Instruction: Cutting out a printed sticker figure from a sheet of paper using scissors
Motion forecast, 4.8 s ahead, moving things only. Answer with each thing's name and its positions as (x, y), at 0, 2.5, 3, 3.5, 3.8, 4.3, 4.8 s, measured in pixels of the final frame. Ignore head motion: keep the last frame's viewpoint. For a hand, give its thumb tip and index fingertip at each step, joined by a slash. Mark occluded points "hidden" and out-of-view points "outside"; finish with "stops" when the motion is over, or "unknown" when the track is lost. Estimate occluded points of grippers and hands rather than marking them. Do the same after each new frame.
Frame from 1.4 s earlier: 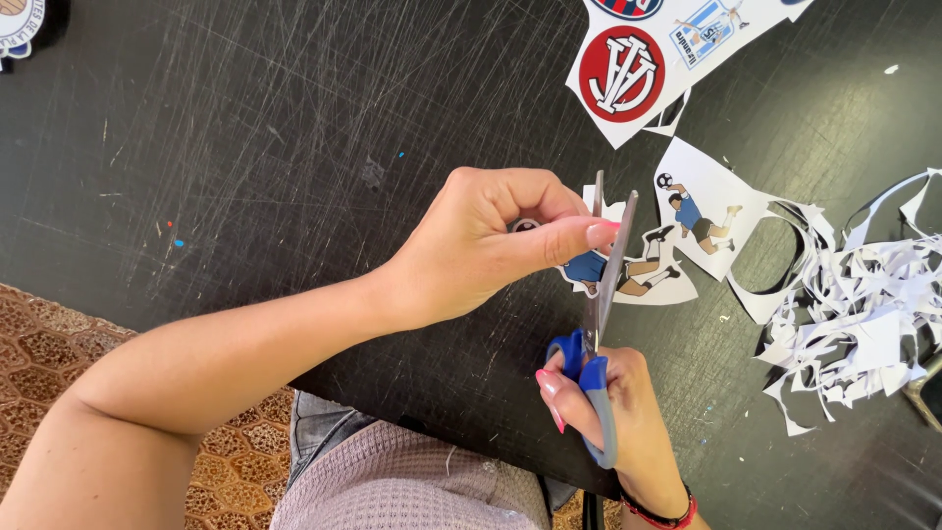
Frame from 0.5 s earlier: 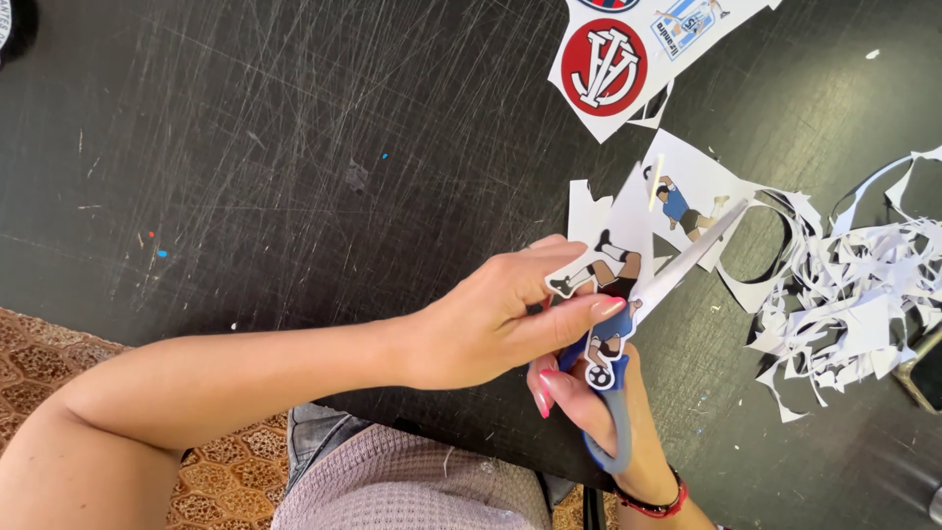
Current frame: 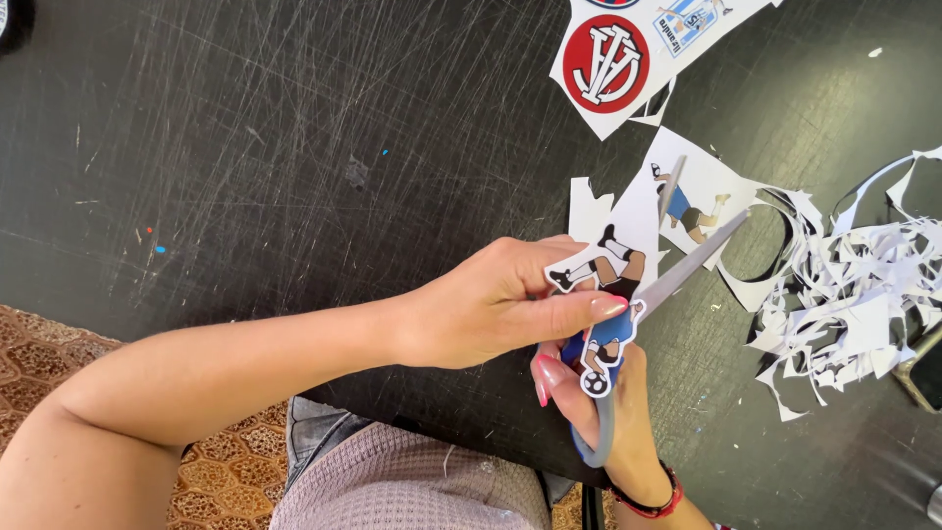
blue and gray scissors: (624, 321) (671, 330) (678, 328) (656, 330) stops
soccer player sticker cutout: (615, 299) (682, 283) (720, 312) (661, 324) (663, 336) (654, 340) (655, 336)
right hand: (544, 358)/(551, 391) (597, 359)/(602, 404) (590, 374)/(592, 432) (572, 359)/(564, 387) (572, 366)/(564, 387) (572, 362)/(567, 400) (587, 371)/(583, 401)

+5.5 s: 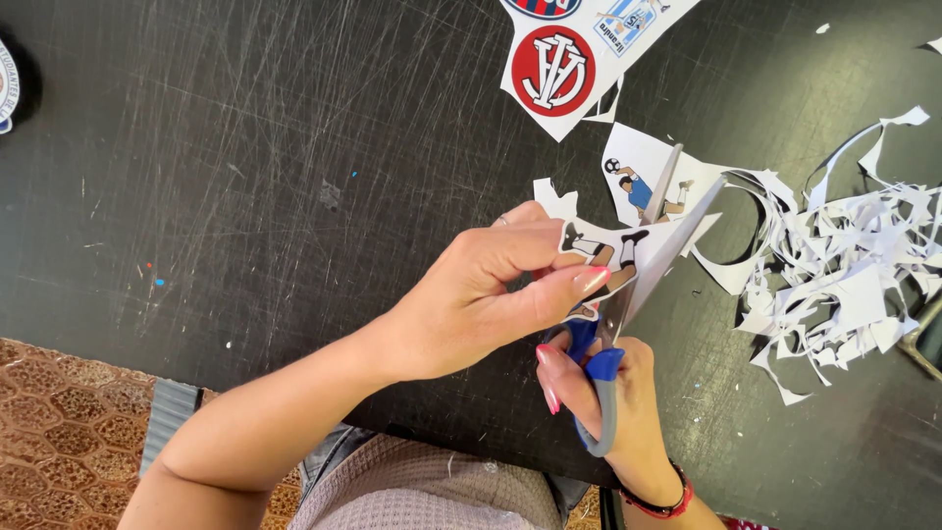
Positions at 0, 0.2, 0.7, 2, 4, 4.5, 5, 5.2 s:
blue and gray scissors: (611, 321) (608, 321) (601, 319) (610, 316) hidden hidden hidden (656, 320)
soccer player sticker cutout: (593, 278) (587, 272) (576, 266) (568, 286) (613, 355) (590, 330) (596, 342) (593, 343)
left hand: (590, 278)/(574, 315) (581, 276)/(550, 309) (574, 268)/(562, 283) (584, 276)/(533, 302) (619, 317)/(654, 342) (609, 302)/(625, 332) (618, 316)/(602, 356) (616, 315)/(603, 355)

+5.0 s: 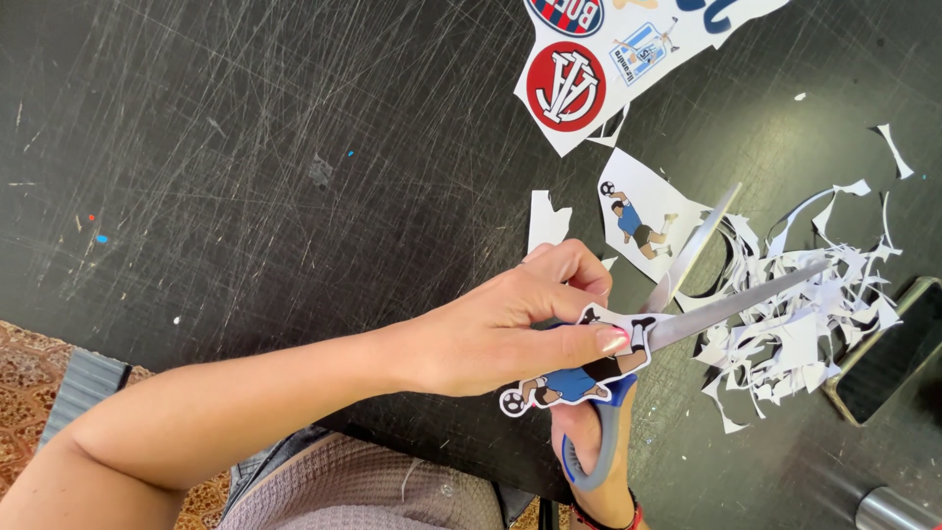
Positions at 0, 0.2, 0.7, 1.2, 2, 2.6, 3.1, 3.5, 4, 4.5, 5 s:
blue and gray scissors: hidden (627, 346) (621, 341) (605, 333) (619, 332) (626, 336) (619, 343) (609, 345) (601, 343) (590, 344) (558, 349)
soccer player sticker cutout: (589, 365) (587, 366) (590, 319) (582, 294) (587, 322) (587, 326) (580, 299) (564, 285) (560, 258) (555, 245) (533, 228)
left hand: (617, 342)/(591, 379) (615, 341)/(592, 378) (601, 315)/(592, 341) (590, 282)/(534, 316) (610, 311)/(577, 363) (610, 321)/(575, 368) (594, 311)/(587, 319) (589, 293)/(546, 283) (578, 254)/(561, 179) (570, 231)/(549, 154) (564, 223)/(519, 179)

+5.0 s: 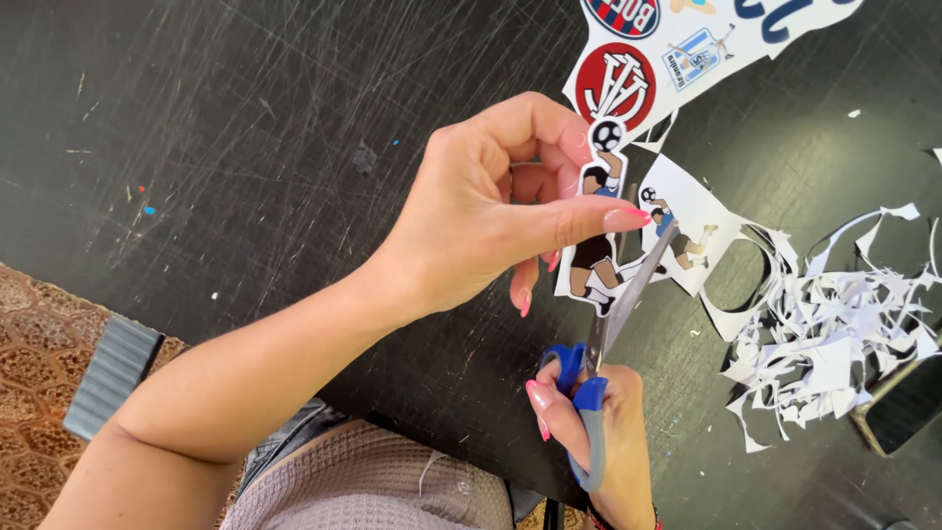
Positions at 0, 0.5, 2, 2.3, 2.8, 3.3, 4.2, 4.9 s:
blue and gray scissors: (595, 350) (621, 340) (644, 350) (644, 348) (621, 347) (605, 349) (644, 359) (659, 362)
soccer player sticker cutout: (596, 225) (636, 222) (654, 258) (672, 243) (707, 249) (708, 272) (689, 265) (671, 287)
left hand: (631, 222)/(585, 174) (638, 275)/(592, 296) (648, 303)/(605, 333) (652, 293)/(613, 322) (651, 269)/(621, 295) (649, 269)/(609, 289) (652, 308)/(610, 329) (660, 338)/(639, 371)
right hand: (527, 381)/(553, 429) (546, 371)/(559, 416) (563, 364)/(565, 399) (565, 362)/(572, 411) (546, 370)/(572, 428) (535, 371)/(549, 417) (571, 411)/(559, 414) (564, 385)/(586, 383)

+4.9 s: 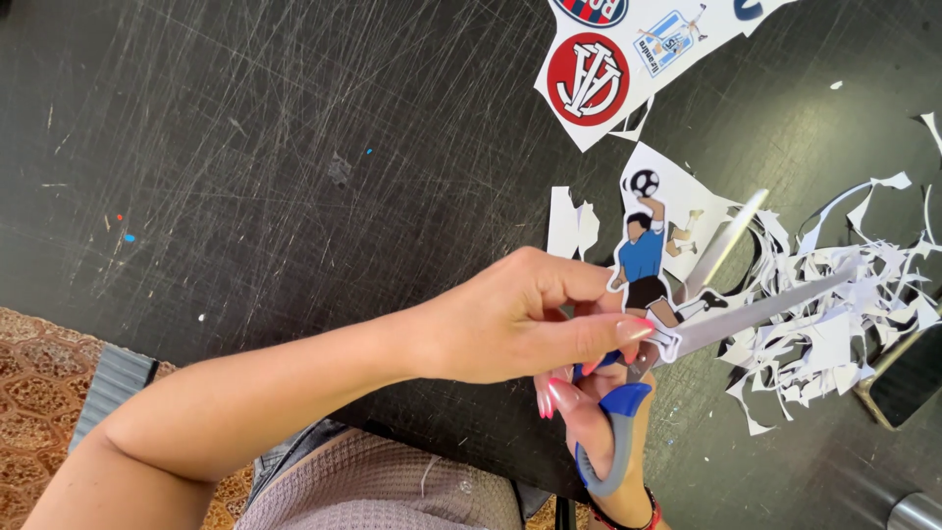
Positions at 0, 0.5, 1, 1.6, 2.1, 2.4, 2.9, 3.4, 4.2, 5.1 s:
blue and gray scissors: (648, 353) (653, 352) (657, 347) (630, 338) (630, 332) (631, 331) (632, 332) (629, 337) (626, 328) (635, 343)
soccer player sticker cutout: (646, 280) (638, 290) (636, 291) (602, 279) (583, 313) (587, 319) (590, 320) (580, 315) (587, 320) (590, 334)
left hand: (637, 332)/(621, 366) (642, 345)/(617, 378) (642, 344)/(586, 381) (635, 322)/(623, 332) (633, 294)/(605, 321) (631, 301)/(620, 327) (628, 304)/(623, 321) (631, 305)/(610, 325) (628, 300)/(622, 322) (636, 322)/(629, 345)
right hand: (555, 383)/(577, 379) (560, 368)/(599, 380) (564, 368)/(568, 408) (551, 371)/(553, 401) (542, 386)/(542, 400) (533, 371)/(545, 406) (542, 360)/(552, 388) (545, 379)/(563, 377) (544, 365)/(544, 405) (548, 367)/(559, 358)

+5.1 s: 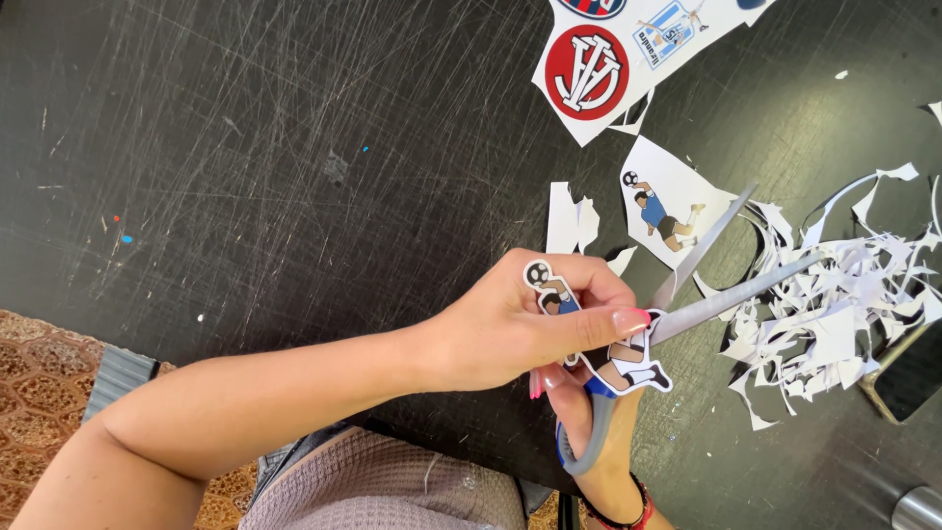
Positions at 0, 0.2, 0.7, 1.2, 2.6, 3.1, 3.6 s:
blue and gray scissors: (636, 339) (635, 337) (631, 334) (624, 336) (625, 324) (659, 309) (707, 321)
soccer player sticker cutout: (589, 331) (584, 315) (578, 296) (578, 288) (592, 212) (627, 199) (630, 177)
left hand: (635, 319)/(628, 342) (632, 318)/(626, 321) (626, 308)/(604, 327) (621, 300)/(607, 306) (600, 232)/(582, 256) (594, 234)/(595, 226) (594, 240)/(600, 222)
right hand: (549, 364)/(559, 354) (548, 364)/(556, 366) (544, 367)/(547, 386) (543, 364)/(551, 401) (546, 353)/(552, 399) (594, 350)/(571, 375) (626, 349)/(593, 361)

